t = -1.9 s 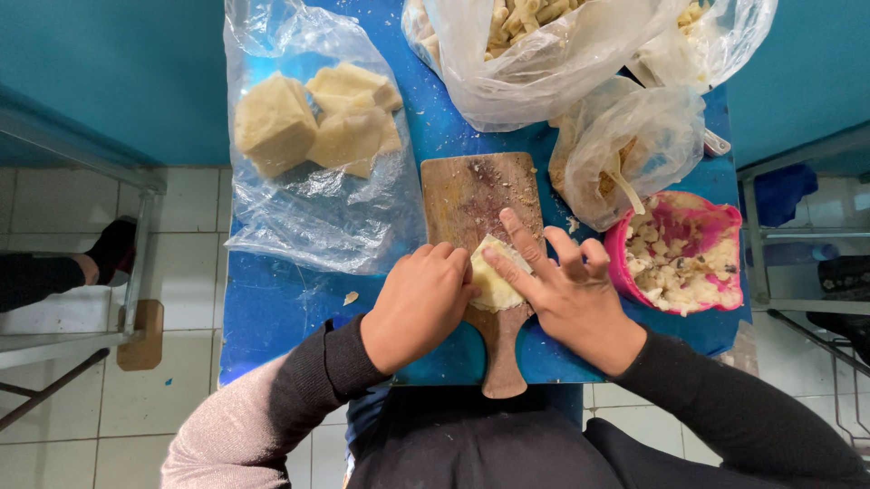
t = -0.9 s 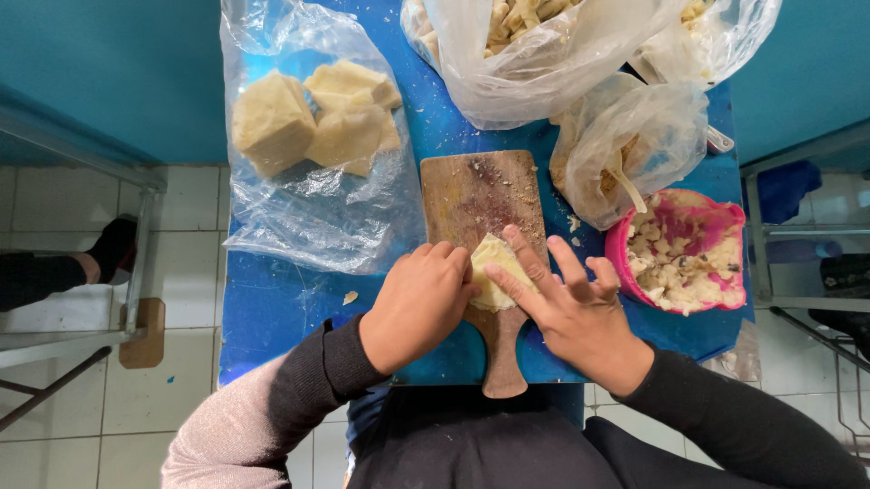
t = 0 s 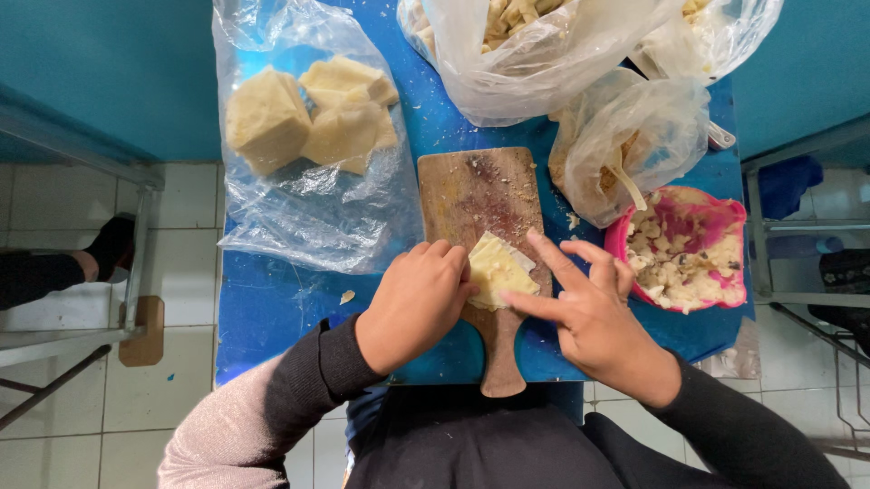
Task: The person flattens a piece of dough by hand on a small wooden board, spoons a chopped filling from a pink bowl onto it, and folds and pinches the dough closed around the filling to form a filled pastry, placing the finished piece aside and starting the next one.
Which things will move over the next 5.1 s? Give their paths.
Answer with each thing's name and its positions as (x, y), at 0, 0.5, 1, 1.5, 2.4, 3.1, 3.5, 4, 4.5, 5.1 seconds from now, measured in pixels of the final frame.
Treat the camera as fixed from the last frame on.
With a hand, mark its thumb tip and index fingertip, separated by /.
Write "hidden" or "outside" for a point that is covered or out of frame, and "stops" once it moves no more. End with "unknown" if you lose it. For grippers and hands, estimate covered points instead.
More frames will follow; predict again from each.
cream plastic spoon: (627, 182) (627, 182) (627, 182) (627, 182) (627, 182) (627, 182) (614, 162) (633, 141) (634, 152) (650, 166)
left hand: (473, 291)/(456, 280) (462, 273)/(449, 271) (459, 272)/(449, 266) (458, 274)/(449, 265) (456, 275)/(451, 269) (455, 277)/(454, 268) (458, 274)/(455, 267) (467, 279)/(462, 264) (469, 283)/(465, 270) (470, 284)/(465, 262)
right hand: (562, 311)/(506, 288) (548, 308)/(497, 286) (553, 286)/(504, 259) (557, 289)/(508, 262) (552, 295)/(509, 275) (618, 277)/(588, 256) (618, 174)/(628, 161) (657, 143)/(658, 140) (671, 136)/(658, 130) (700, 149)/(683, 149)

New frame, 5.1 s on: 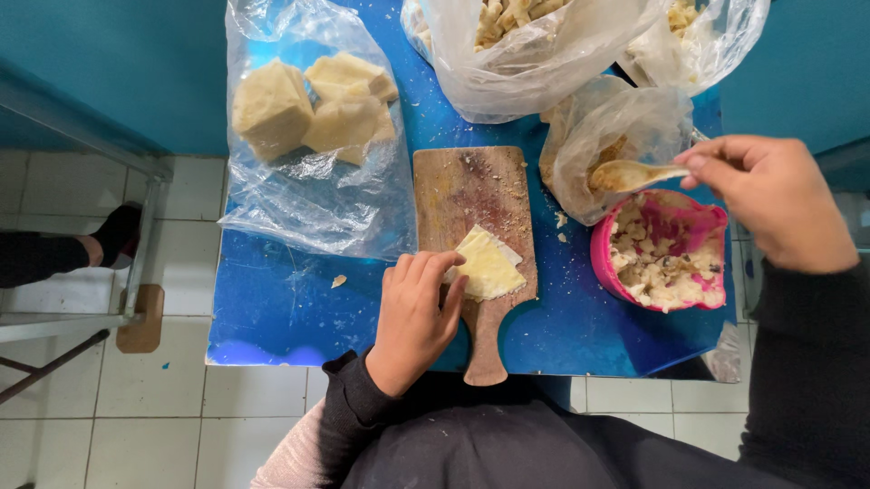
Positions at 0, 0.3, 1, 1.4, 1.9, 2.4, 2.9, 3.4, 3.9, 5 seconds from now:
cream plastic spoon: (642, 174) (559, 242) (510, 276) (663, 162) (629, 183) stops
left hand: (462, 282)/(458, 259) (459, 280)/(456, 255) (461, 279)/(460, 255) (467, 276)/(468, 252) (475, 283)/(482, 253) (474, 282)/(481, 256) (470, 286)/(483, 266) (472, 283)/(474, 270) (462, 291)/(474, 271) (464, 303)/(466, 278)
right hand: (692, 161)/(676, 161) (607, 230)/(592, 225) (565, 317)/(534, 287) (711, 175)/(694, 169) (530, 285)/(538, 275) (520, 286)/(525, 276) (501, 281)/(506, 262) (509, 292)/(499, 272) (501, 292)/(491, 274) (494, 283)/(494, 272)

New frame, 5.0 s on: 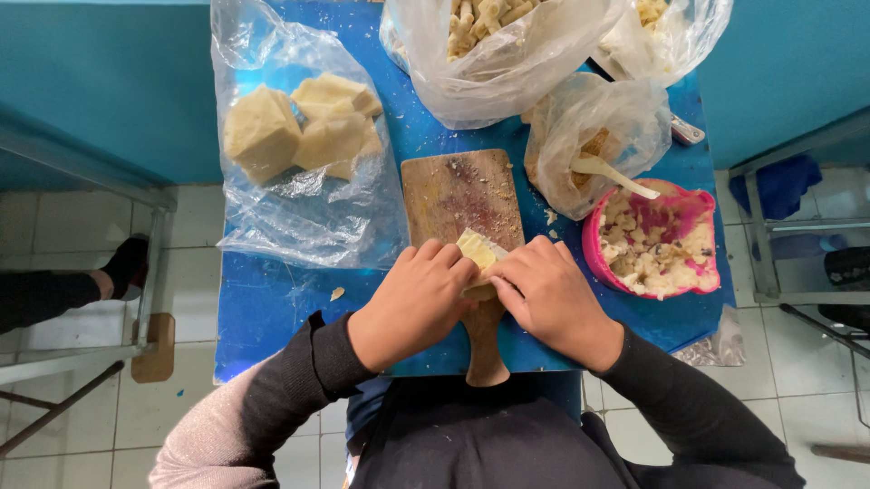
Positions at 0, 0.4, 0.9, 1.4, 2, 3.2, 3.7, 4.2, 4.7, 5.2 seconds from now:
thin square dough wrapper: (480, 255) (484, 259) (485, 258) (483, 254) (481, 251) (478, 247) (477, 241) (473, 238) (491, 241) hidden
thin square dough wrapper: (480, 291) (480, 291) (480, 291) (480, 291) (480, 291) (480, 291) (480, 291) (480, 291) (480, 291) (480, 267)
left hand: (467, 307)/(467, 282) (473, 288)/(471, 280) (469, 274)/(471, 264) (474, 282)/(473, 278) (472, 280)/(472, 274) (467, 273)/(468, 262) (457, 263)/(466, 247) (453, 243)/(468, 212) (468, 246)/(474, 227) (484, 252)/(477, 221)
right hand: (495, 285)/(493, 274) (495, 283)/(498, 282) (495, 275)/(506, 265) (498, 287)/(490, 272) (501, 281)/(492, 267) (495, 264)/(488, 253) (498, 259)/(484, 241) (507, 251)/(483, 228) (503, 257)/(501, 232) (590, 63)/outside

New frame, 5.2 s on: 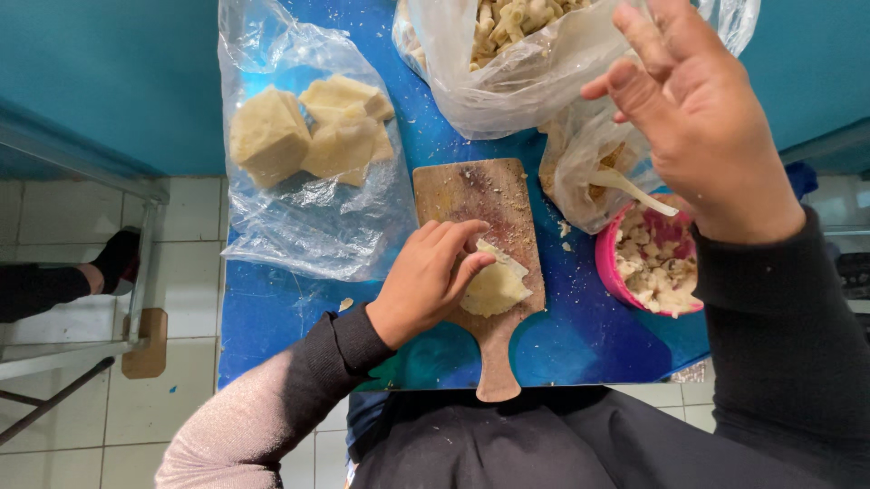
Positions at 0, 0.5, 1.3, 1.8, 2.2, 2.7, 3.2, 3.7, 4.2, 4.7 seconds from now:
left hand: (490, 259)/(484, 227) (490, 261)/(484, 231) (483, 259)/(479, 233) (464, 285)/(450, 270) (466, 286)/(453, 271) (466, 285)/(452, 270) (468, 285)/(452, 272) (465, 280)/(451, 266) (466, 285)/(460, 281) (457, 294)/(458, 269)
right hand: (614, 75)/outside (718, 234)/(679, 221) (712, 245)/(702, 236) (596, 278)/(547, 271) (534, 263)/(504, 248) (541, 270)/(492, 237) (542, 261)/(497, 225) (534, 272)/(478, 238) (554, 278)/(509, 247) (544, 283)/(490, 250)

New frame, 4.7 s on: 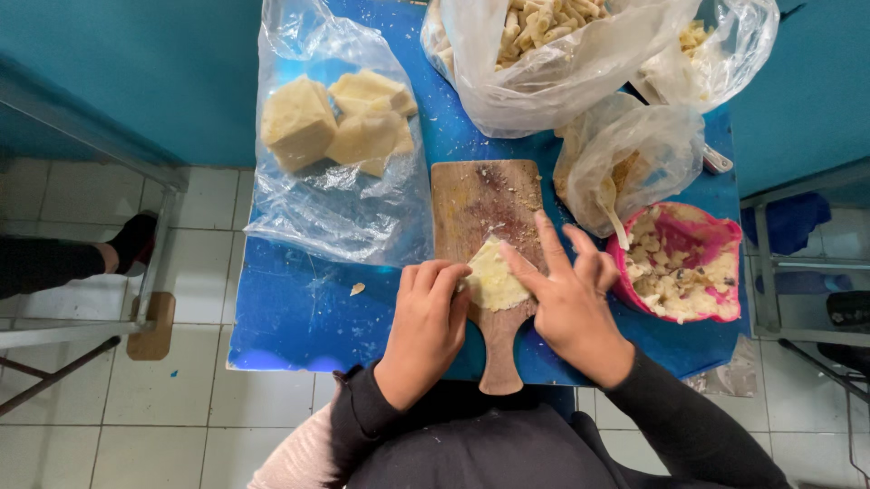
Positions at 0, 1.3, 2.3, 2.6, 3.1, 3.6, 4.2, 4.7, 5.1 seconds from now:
cream plastic spoon: (612, 215) (612, 215) (612, 215) (612, 215) (612, 215) (611, 205) (662, 155) (657, 162) (642, 179)
left hand: (464, 294)/(466, 269) (464, 276)/(462, 264) (462, 285)/(461, 272) stops
right hand: (550, 290)/(499, 254) (556, 308)/(503, 282) (549, 303)/(506, 264) (542, 323)/(534, 295) (594, 308)/(559, 288) (623, 220)/(639, 220) (684, 162)/(681, 156) (704, 153)/(690, 151) (682, 161)/(666, 160)

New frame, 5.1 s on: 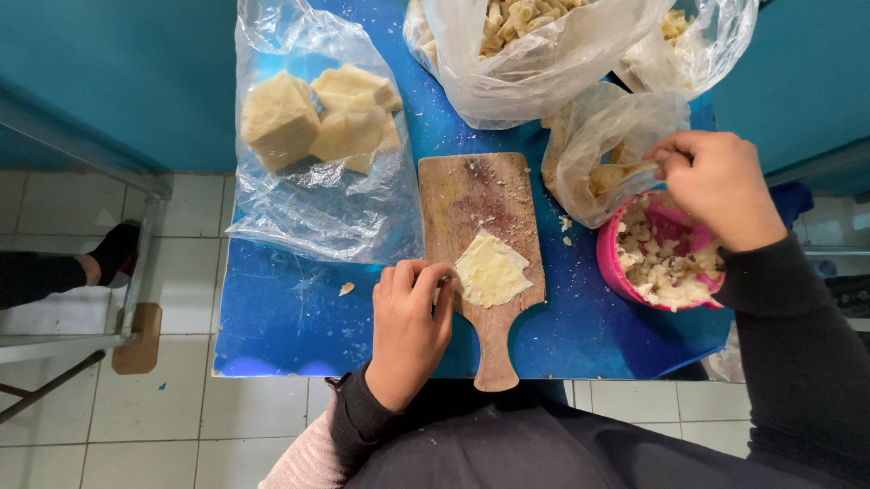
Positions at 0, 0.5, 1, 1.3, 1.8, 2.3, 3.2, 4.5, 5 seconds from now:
cream plastic spoon: (629, 171) (654, 173) (531, 262) (515, 276) (593, 143) (675, 90) (632, 174) stops
left hand: (450, 286)/(449, 273) (452, 282)/(449, 270) (457, 284)/(449, 271) (459, 284)/(456, 277) (468, 285)/(467, 264) (472, 289)/(469, 270) (482, 287)/(487, 256) (470, 313)/(471, 285) (464, 274)/(470, 267)
right hand: (668, 151)/(652, 152) (706, 159)/(691, 162) (575, 258)/(565, 249) (573, 310)/(545, 281) (654, 187)/(641, 175) (765, 69)/(758, 79) (519, 283)/(527, 280) (502, 288)/(504, 279) (502, 279)/(504, 266)

